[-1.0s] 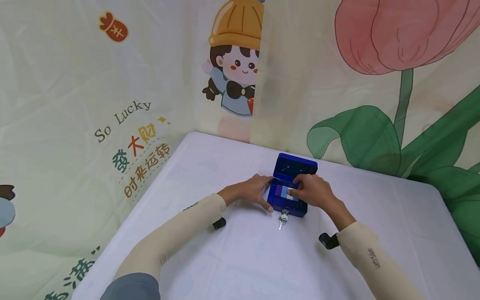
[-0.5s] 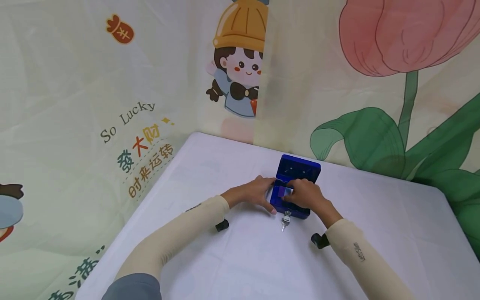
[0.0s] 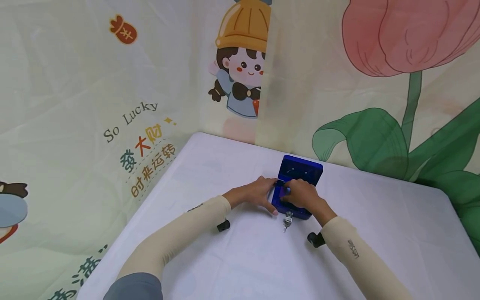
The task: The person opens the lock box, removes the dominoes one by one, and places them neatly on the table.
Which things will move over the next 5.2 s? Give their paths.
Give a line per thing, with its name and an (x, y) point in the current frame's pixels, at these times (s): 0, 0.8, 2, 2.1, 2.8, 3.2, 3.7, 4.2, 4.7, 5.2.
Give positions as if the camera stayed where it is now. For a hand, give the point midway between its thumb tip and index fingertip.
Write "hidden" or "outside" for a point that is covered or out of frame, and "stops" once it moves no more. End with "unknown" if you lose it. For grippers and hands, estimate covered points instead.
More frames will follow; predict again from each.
purple domino: (283, 192) hidden hidden hidden hidden hidden hidden hidden (289, 189) (293, 190)

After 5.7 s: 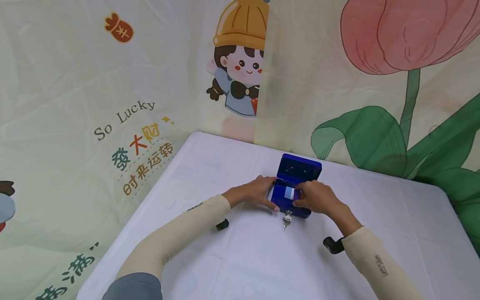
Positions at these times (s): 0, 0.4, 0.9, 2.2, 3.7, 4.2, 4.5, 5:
purple domino: (297, 194) (304, 196) (315, 196) (324, 204) stops
right hand: (280, 197) (287, 198) (299, 200) (308, 208) (305, 210) (306, 210) (307, 207) (300, 199)

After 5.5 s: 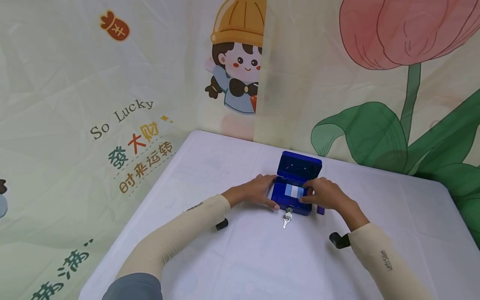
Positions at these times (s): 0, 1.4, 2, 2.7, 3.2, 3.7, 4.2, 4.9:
right hand: (287, 194) (272, 193) (268, 192) (263, 193) (262, 194) (261, 193) (261, 193) (267, 195)

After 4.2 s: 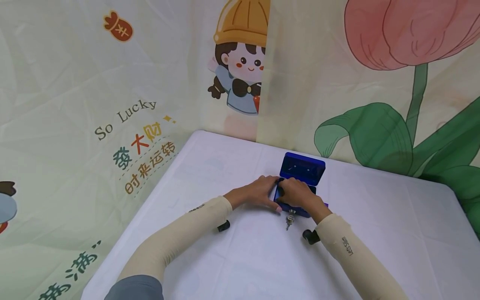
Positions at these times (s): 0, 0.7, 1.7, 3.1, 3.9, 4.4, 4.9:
light blue domino: hidden (286, 192) (301, 195) (321, 200) (333, 206) (335, 210) (335, 211)
right hand: (264, 194) (269, 196) (283, 197) (305, 202) (316, 209) (317, 211) (318, 213)

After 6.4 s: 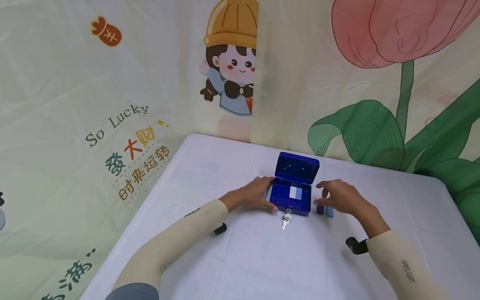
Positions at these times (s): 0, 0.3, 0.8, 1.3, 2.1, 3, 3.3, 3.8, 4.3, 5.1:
light blue domino: (299, 193) (299, 193) (299, 193) (296, 194) (291, 194) (281, 195) (280, 195) (281, 195) stops
white domino: (293, 193) (293, 193) (293, 193) (293, 193) (284, 194) (274, 196) stops
right hand: (302, 196) (291, 194) (282, 196) (278, 196) (275, 197) (263, 197) (262, 197) (264, 198) stops

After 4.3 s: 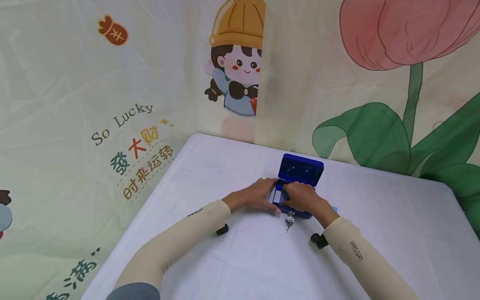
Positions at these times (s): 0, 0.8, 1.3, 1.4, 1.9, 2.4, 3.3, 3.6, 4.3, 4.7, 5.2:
light blue domino: (285, 196) (288, 196) (291, 196) (292, 197) (297, 198) (304, 199) (319, 202) (327, 205) (341, 211) (344, 214) (345, 214)
right hand: (268, 198) (271, 197) (275, 197) (275, 198) (280, 199) (288, 200) (303, 204) (309, 206) (324, 213) (328, 216) (328, 216)

